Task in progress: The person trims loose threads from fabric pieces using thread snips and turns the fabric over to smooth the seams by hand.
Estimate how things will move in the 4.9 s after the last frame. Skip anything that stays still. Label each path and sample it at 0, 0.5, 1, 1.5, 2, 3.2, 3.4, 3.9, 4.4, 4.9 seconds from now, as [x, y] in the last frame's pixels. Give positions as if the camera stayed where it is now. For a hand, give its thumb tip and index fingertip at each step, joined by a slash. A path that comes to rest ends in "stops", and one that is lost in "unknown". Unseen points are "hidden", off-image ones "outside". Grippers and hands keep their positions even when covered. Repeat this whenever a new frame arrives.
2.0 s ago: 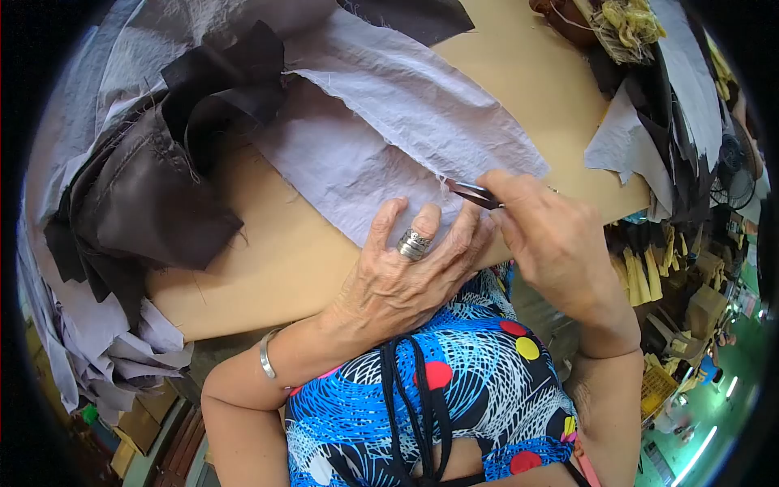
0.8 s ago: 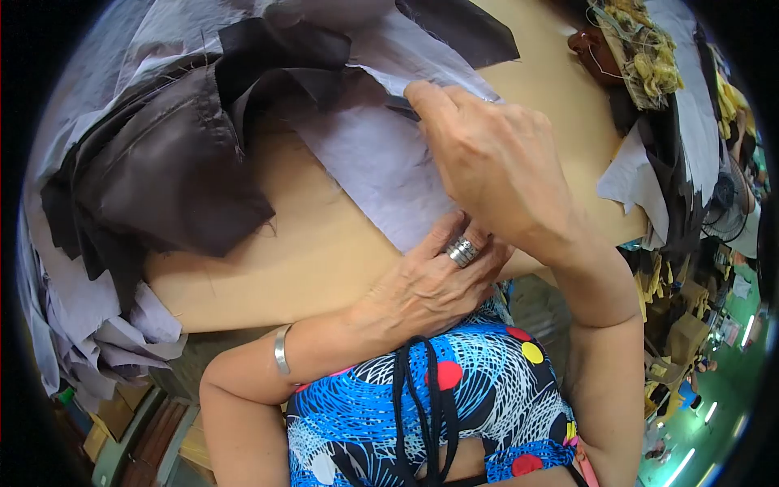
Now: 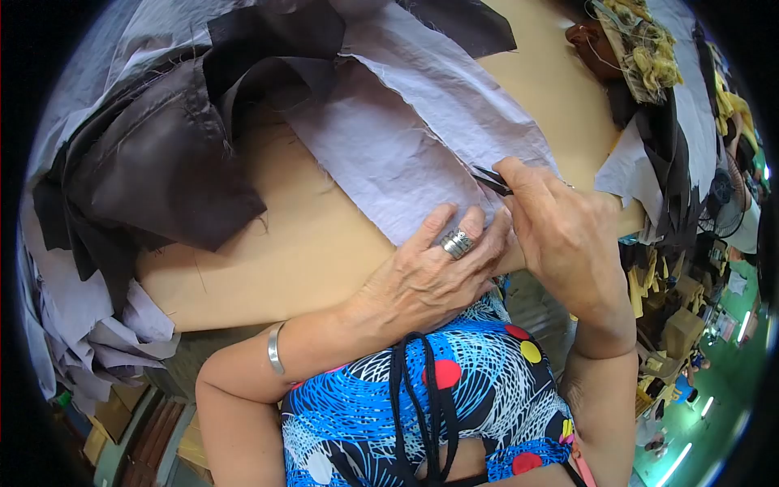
black thread snips: [494, 181] [442, 119] [378, 61] [366, 40] [363, 54] [371, 44] [354, 42] stops
lavender and dark brown sewn fabric piece: [420, 128] [412, 122] [393, 123] [383, 124] [383, 145] [392, 152] stops
left hand: [482, 284]/[492, 246] [476, 288]/[489, 254] [479, 285]/[498, 244] [487, 283]/[504, 241] [291, 46]/[295, 13] [361, 94]/[297, 56] [356, 92]/[296, 54] [358, 96]/[297, 50] stops
right hand: [521, 201]/[506, 170] [468, 142]/[454, 108] [416, 76]/[414, 70] [390, 59]/[386, 38] [378, 75]/[378, 50] [371, 59]/[373, 40] [369, 58]/[367, 40] [368, 59]/[369, 41] [371, 56]/[372, 37] [374, 58]/[384, 54]

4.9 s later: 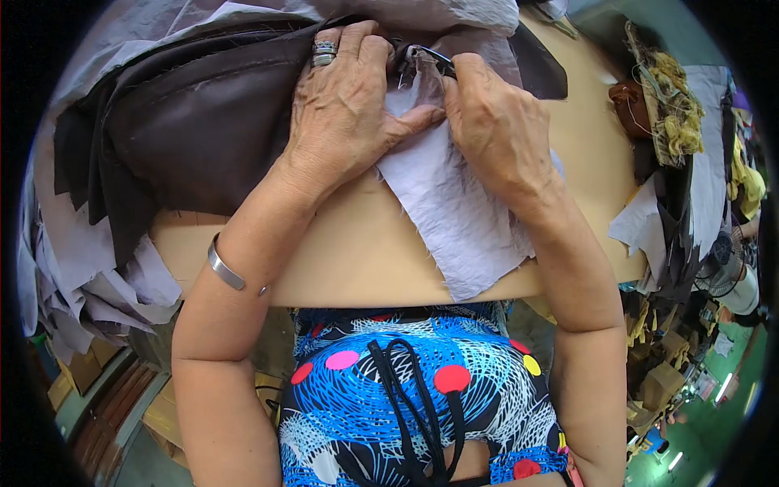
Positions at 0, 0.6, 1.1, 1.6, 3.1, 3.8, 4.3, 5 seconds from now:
black thread snips: [443, 63] [446, 64] [448, 64] [531, 30] hidden [582, 109] stops
lavender and dark brown sewn fabric piece: [446, 170] [446, 169] [448, 169] [467, 156] [474, 142] [465, 136] stops
left hand: [428, 109]/[385, 51] [425, 110]/[383, 51] [427, 107]/[385, 47] [426, 112]/[387, 54] [443, 222]/[473, 206] [443, 230]/[483, 219] [445, 230]/[485, 206] [441, 239]/[485, 210]
right hand: [452, 81]/[461, 79] [442, 79]/[462, 82] [444, 77]/[459, 69] [519, 38]/[527, 36] [538, 148]/[557, 82] [536, 168]/[552, 100] [540, 167]/[550, 106] [541, 171]/[554, 109]

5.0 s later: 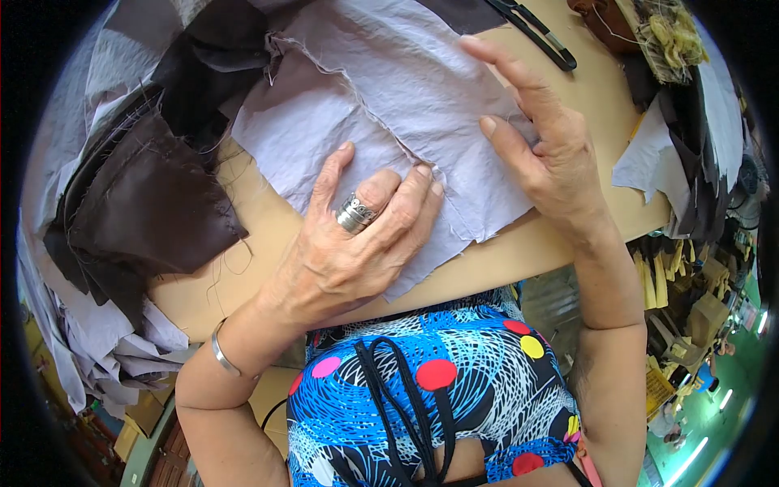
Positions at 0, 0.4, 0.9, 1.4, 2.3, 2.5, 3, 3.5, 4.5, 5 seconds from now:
lavender and dark brown sewn fabric piece: [377, 119] [382, 118] [387, 115] [389, 111] [394, 91] [396, 92] [399, 100] [412, 87] [398, 116] [397, 121]
left hand: [394, 228]/[431, 185] [398, 228]/[435, 184] [418, 238]/[471, 209] [398, 229]/[435, 193] [418, 171]/[445, 153] [417, 167]/[445, 157] [408, 172]/[445, 170] [423, 163]/[446, 145] [415, 191]/[442, 168] [406, 210]/[431, 186]
right hand: [491, 121]/[472, 43] [502, 124]/[485, 48] [496, 121]/[475, 50] [469, 97]/[438, 19] [471, 104]/[449, 35] [467, 109]/[444, 45] [462, 260]/[455, 235] [458, 255]/[446, 240] [493, 131]/[493, 53] [475, 132]/[485, 47]

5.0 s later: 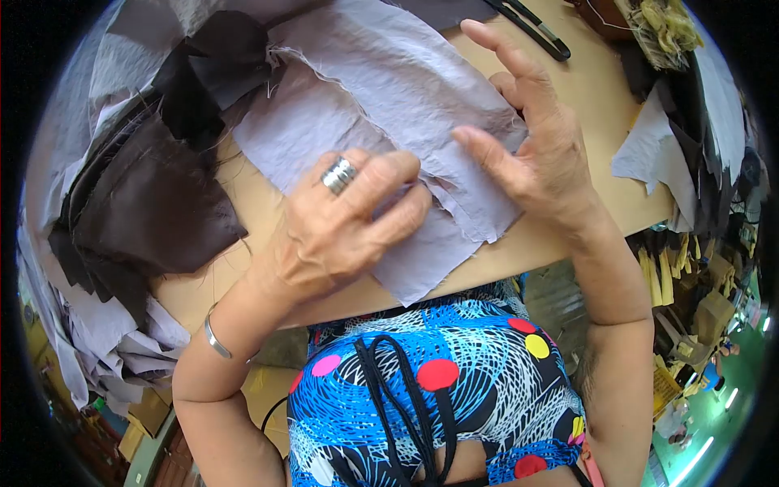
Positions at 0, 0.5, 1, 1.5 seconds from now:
left hand: [393, 217]/[417, 191] [385, 230]/[419, 198] [405, 236]/[421, 220] [404, 230]/[437, 196]
right hand: [463, 130]/[469, 37] [460, 135]/[439, 28] [474, 137]/[452, 29] [470, 144]/[446, 42]

